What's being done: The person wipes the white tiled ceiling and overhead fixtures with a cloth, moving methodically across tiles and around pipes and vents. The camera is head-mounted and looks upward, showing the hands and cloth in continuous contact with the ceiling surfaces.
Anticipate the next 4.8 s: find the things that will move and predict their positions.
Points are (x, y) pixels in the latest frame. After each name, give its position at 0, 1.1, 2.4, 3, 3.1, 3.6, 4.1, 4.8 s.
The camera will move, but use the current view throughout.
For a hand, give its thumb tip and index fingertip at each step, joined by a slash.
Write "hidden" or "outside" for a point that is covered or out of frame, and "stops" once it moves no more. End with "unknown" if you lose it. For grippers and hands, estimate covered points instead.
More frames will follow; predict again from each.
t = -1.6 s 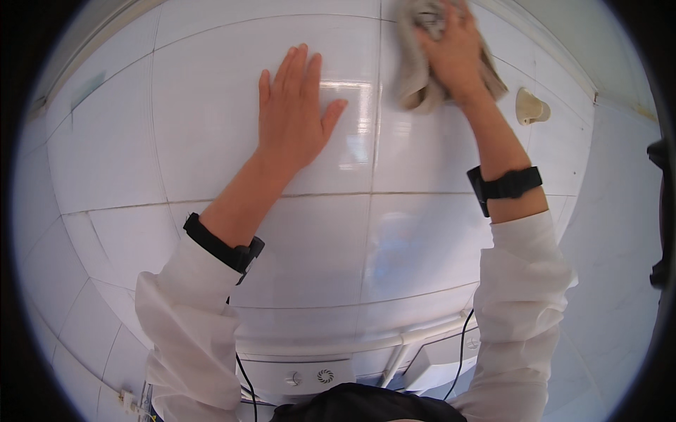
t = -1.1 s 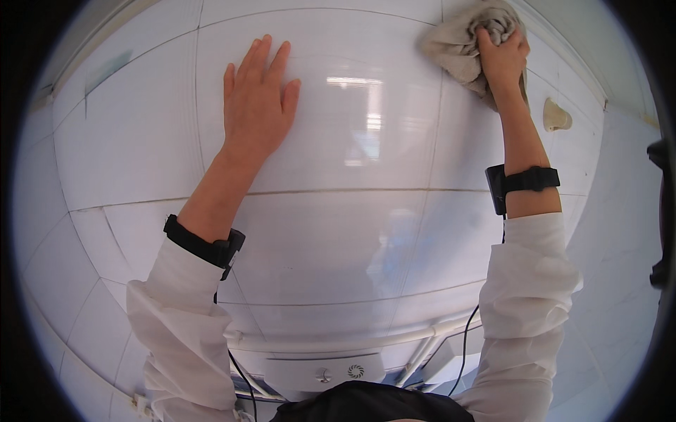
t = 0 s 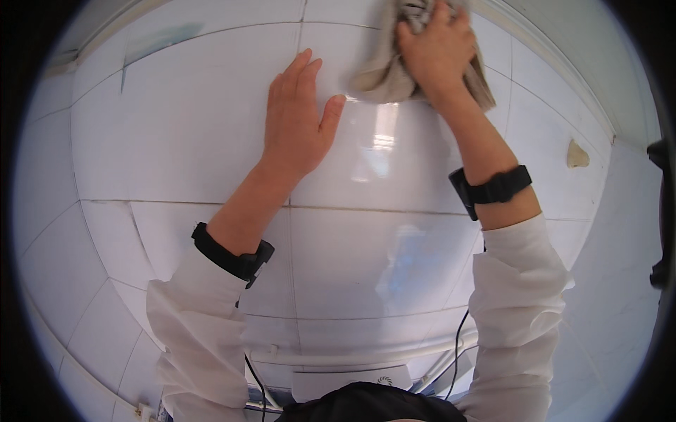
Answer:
beige cleaning cloth: (417, 53) (413, 167) (528, 112) (551, 151) (560, 140) (564, 207) (579, 219) (560, 224)
left hand: (337, 98)/(316, 62) (322, 148)/(287, 78) (443, 181)/(415, 99) (520, 218)/(519, 159) (520, 218)/(520, 162) (548, 238)/(551, 190) (538, 253)/(548, 218) (543, 249)/(549, 217)
right hand: (403, 24)/outside (405, 174)/(391, 108) (522, 80)/(546, 26) (558, 126)/(581, 85) (573, 105)/(596, 71) (560, 198)/(584, 166) (576, 212)/(601, 195) (551, 230)/(573, 200)

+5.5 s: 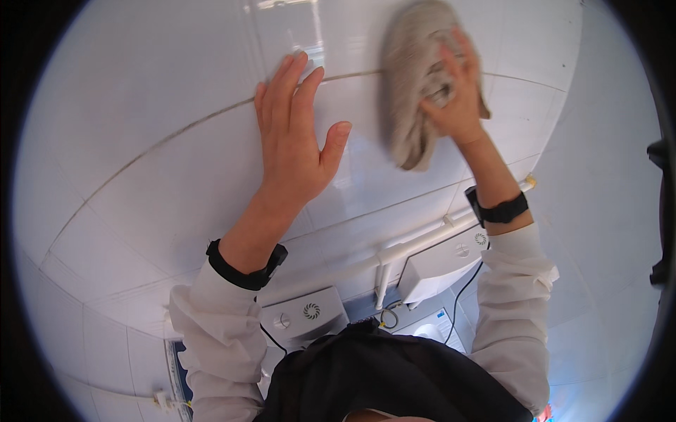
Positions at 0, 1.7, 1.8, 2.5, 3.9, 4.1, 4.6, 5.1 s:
beige cleaning cloth: (428, 79) (123, 205) (127, 209) (171, 228) (289, 192) (331, 187) (351, 197) (416, 87)
left hand: (341, 121)/(315, 73) (136, 269)/(118, 244) (132, 272)/(115, 247) (153, 282)/(136, 257) (250, 262)/(228, 228) (274, 262)/(251, 227) unknown
right hand: (413, 88)/(431, 40) (134, 202)/(101, 200) (138, 214)/(108, 215) (177, 245)/(153, 243) (286, 215)/(272, 188) (328, 209)/(315, 182) (343, 214)/(334, 200) (403, 98)/(426, 50)

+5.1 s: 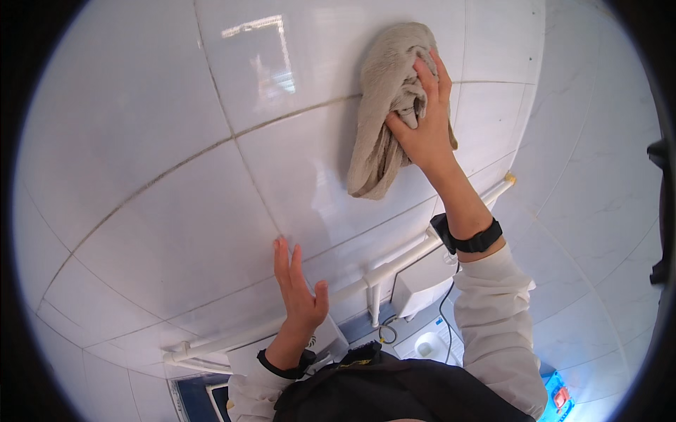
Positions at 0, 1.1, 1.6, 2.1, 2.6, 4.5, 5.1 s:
beige cleaning cloth: (399, 103) (411, 194) (404, 184) (395, 208) (375, 235) (332, 269) (360, 317)
left hand: (323, 279)/(296, 246) (330, 276)/(306, 246) (328, 280)/(303, 249) (322, 283)/(296, 253) (321, 286)/(300, 257) (286, 315)/(272, 290) (324, 336)/(319, 318)
right hand: (385, 116)/(409, 63) (393, 202)/(426, 168) (379, 192)/(412, 156) (386, 216)/(409, 187) (369, 245)/(392, 215) (310, 286)/(341, 257) (368, 317)/(386, 306)

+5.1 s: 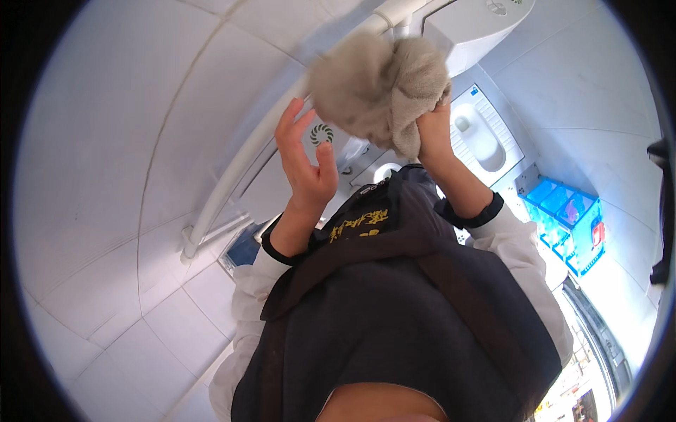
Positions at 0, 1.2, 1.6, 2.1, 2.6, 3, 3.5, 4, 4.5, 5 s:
beige cleaning cloth: (380, 90) (345, 93) (361, 89) (357, 86) (362, 77) (324, 108) (296, 143) (314, 133) (327, 111) (267, 171)
left hand: (329, 138)/(312, 110) (357, 128)/(355, 118) (351, 125)/(351, 115) (335, 125)/(337, 113) (303, 150)/(307, 137) (299, 158)/(302, 147) (277, 179)/(281, 169) (269, 201)/(268, 195) (256, 207)/(257, 201) (265, 212)/(248, 203)
right hand: (395, 88)/(417, 67) (354, 79)/(369, 85) (373, 71)/(355, 72) (394, 74)/(371, 69) (397, 48)/(357, 37) (335, 76)/(346, 66) (288, 127)/(305, 106) (334, 98)/(310, 96) (311, 112)/(345, 77) (278, 193)/(256, 196)

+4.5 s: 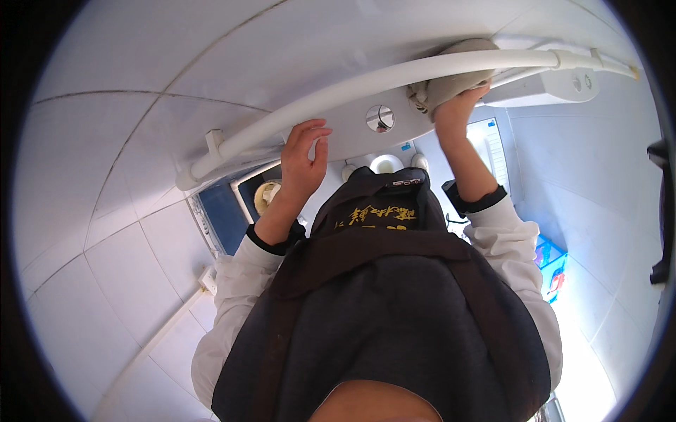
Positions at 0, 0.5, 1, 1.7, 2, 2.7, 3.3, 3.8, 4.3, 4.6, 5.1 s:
beige cleaning cloth: (449, 82) (345, 105) (310, 121) (296, 122) (269, 135) (285, 139) (302, 135) (289, 127) (296, 126) (285, 124) (327, 110)
left hand: (322, 139)/(328, 132) (319, 150)/(299, 132) (311, 155)/(289, 144) (311, 143)/(288, 132) (273, 144)/(269, 138) (293, 136)/(293, 135) (282, 140)/(294, 125) (261, 147)/(266, 124) (295, 117)/(264, 129) (273, 127)/(240, 146) (313, 113)/(272, 122)
right hand: (436, 74)/(482, 67) (342, 134)/(318, 127) (318, 141)/(288, 142) (315, 130)/(289, 132) (281, 154)/(263, 157) (292, 159)/(279, 158) (323, 158)/(304, 159) (348, 153)/(327, 152) (383, 130)/(366, 124) (403, 107)/(387, 101) (423, 104)/(409, 99)

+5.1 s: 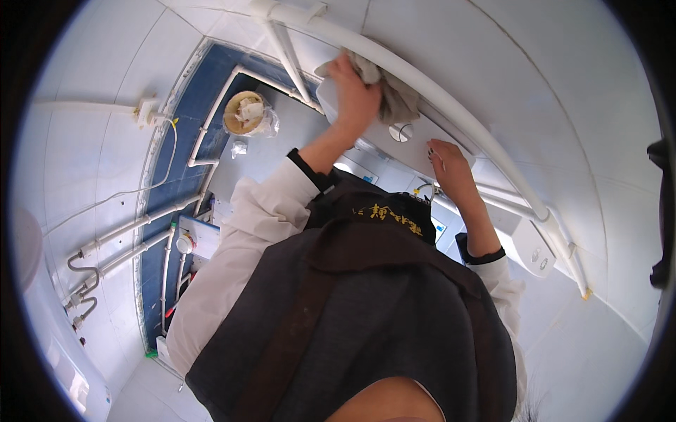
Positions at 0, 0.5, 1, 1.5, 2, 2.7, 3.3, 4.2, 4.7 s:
beige cleaning cloth: (380, 89) (398, 92) (413, 110) (495, 188) (474, 161) (571, 238) (572, 223) (554, 165) (591, 187)
left hand: (370, 81)/(344, 53) (408, 100)/(376, 71) (430, 123)/(401, 84) (501, 211)/(515, 185) (458, 176)/(472, 149) (516, 207)/(533, 209) (494, 150)/(499, 150) (500, 132)/(522, 107) (467, 101)/(484, 69)
right hand: (436, 155)/(431, 143) (449, 166)/(449, 153) (426, 131)/(426, 116) (506, 206)/(504, 189) (482, 185)/(481, 156) (559, 236)/(578, 241) (554, 215)/(578, 224) (530, 169)/(548, 171) (563, 172)/(592, 182)

